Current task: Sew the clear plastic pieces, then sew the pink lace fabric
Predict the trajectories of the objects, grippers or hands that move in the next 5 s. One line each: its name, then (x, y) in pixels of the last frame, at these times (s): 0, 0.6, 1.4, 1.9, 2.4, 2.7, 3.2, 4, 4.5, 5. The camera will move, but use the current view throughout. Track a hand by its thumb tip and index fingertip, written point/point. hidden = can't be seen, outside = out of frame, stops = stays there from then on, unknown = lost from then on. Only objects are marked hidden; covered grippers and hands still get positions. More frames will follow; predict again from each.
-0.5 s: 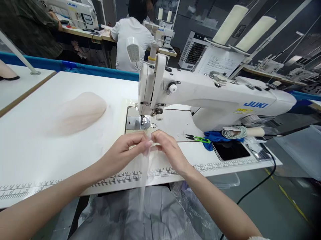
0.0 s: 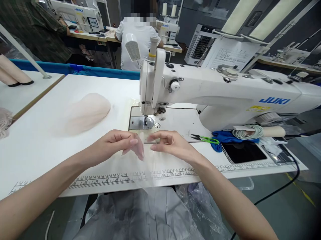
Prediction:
sheer pale pink mesh piece: (141, 157) (144, 148) (145, 141) (145, 142) (145, 141) (144, 142) (144, 147) (145, 140) (147, 139) (148, 137)
left hand: (138, 139)/(132, 158) (147, 139)/(138, 137) (142, 135)/(143, 136) (141, 135)/(140, 138) (141, 136)/(139, 140) (141, 135)/(139, 140) (143, 141)/(143, 146) (140, 138)/(143, 135) (143, 138)/(148, 131) (144, 134)/(150, 126)
right hand: (149, 148)/(147, 141) (141, 138)/(146, 139) (149, 135)/(146, 134) (150, 137)/(146, 136) (148, 137)/(145, 136) (148, 136)/(144, 136) (150, 144)/(148, 148) (145, 129)/(145, 131) (156, 127)/(154, 124) (154, 131)/(150, 127)

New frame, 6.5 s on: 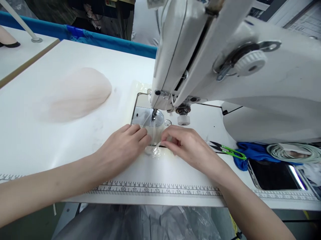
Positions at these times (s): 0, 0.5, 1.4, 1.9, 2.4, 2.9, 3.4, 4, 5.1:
sheer pale pink mesh piece: (153, 135) (156, 126) (153, 133) (154, 131) (153, 130) (153, 128) (153, 125) (153, 123) (150, 127)
left hand: (137, 142)/(142, 147) (152, 129)/(143, 133) (143, 146)/(156, 139) (146, 133)/(157, 125) (142, 140)/(153, 132) (141, 137)/(153, 130) (142, 133)/(153, 126) (146, 129)/(156, 123) (141, 124)/(153, 122)
right hand: (163, 141)/(163, 146) (166, 125)/(160, 125) (161, 140)/(156, 143) (164, 128)/(157, 129) (161, 133)/(156, 133) (162, 131)/(156, 132) (163, 130)/(156, 128) (166, 126)/(157, 124) (163, 133)/(152, 130)

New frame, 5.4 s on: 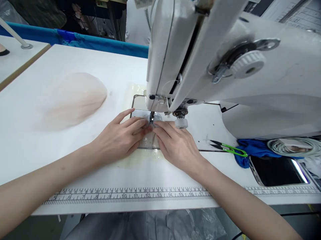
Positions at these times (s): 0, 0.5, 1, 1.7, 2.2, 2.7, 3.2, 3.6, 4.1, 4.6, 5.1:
sheer pale pink mesh piece: (151, 133) (152, 133) (152, 131) (151, 133) (151, 130) (150, 130) (149, 127) (149, 124) (150, 123) (143, 120) (142, 142)
left hand: (141, 135)/(151, 129) (144, 137)/(153, 128) (143, 135)/(153, 126) (144, 144)/(152, 136) (142, 144)/(153, 137) (141, 143)/(154, 136) (146, 143)/(150, 133) (147, 141)/(150, 128) (149, 136)/(150, 122) (147, 139)/(152, 130) (138, 135)/(135, 135)
right hand: (163, 135)/(155, 131) (162, 133)/(156, 126) (162, 132)/(157, 126) (160, 141)/(156, 140) (159, 141)/(154, 142) (158, 139)/(152, 138) (156, 139)/(152, 135) (156, 135)/(153, 129) (156, 132)/(154, 124) (160, 131)/(160, 127) (150, 143)/(150, 135)

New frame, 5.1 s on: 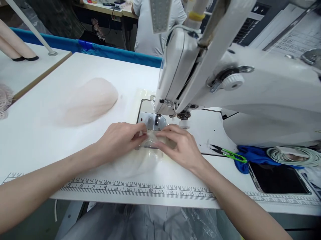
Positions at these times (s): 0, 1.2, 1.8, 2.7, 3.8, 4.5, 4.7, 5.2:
sheer pale pink mesh piece: (148, 141) (146, 141) (147, 143) (146, 141) (152, 131) (155, 133) (156, 132) (156, 130)
left hand: (145, 134)/(142, 134) (156, 141)/(156, 141) (153, 141)/(159, 138) (153, 139)/(150, 142) (152, 144)/(159, 136) (153, 136)/(161, 129) stops
right hand: (155, 142)/(156, 135) (160, 142)/(155, 134) (159, 140)/(159, 139) (159, 141)/(156, 141) (159, 130)/(159, 131) (167, 134)/(160, 127) (167, 133)/(161, 126) (168, 133)/(162, 132)

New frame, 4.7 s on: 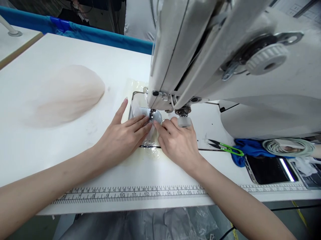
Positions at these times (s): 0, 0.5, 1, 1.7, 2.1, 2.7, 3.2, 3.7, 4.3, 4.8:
sheer pale pink mesh piece: (150, 130) (150, 127) (150, 130) (147, 134) (148, 132) (150, 129) (150, 125) stops
left hand: (147, 132)/(157, 125) (148, 133)/(158, 125) (148, 137)/(151, 130) (146, 132)/(150, 126) (146, 139)/(152, 135) (144, 141)/(154, 135) (145, 132)/(154, 125) (143, 136)/(153, 129) (144, 131)/(152, 124) (143, 130)/(154, 124)
right hand: (163, 130)/(156, 123) (163, 130)/(157, 128) (162, 131)/(153, 126) (157, 132)/(155, 134) (158, 134)/(157, 139) (162, 135)/(156, 140) (162, 128)/(156, 127) (165, 131)/(154, 128) (164, 128)/(155, 125) (166, 128)/(154, 122)

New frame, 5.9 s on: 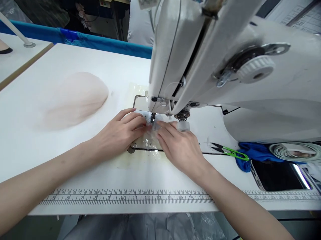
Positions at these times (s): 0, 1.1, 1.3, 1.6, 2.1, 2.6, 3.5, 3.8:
sheer pale pink mesh piece: (151, 131) (153, 133) (153, 132) (154, 132) (153, 128) (153, 126) (152, 125) (152, 124)
left hand: (141, 130)/(151, 127) (136, 133)/(154, 130) (135, 134)/(153, 129) (139, 134)/(153, 129) (145, 139)/(153, 133) (145, 141)/(154, 133) (147, 136)/(150, 127) (147, 134)/(151, 125)
right hand: (159, 134)/(159, 136) (158, 130)/(157, 123) (158, 130)/(158, 123) (157, 139)/(156, 126) (159, 136)/(156, 138) (159, 137)/(156, 138) (157, 139)/(155, 135) (156, 138)/(155, 133)

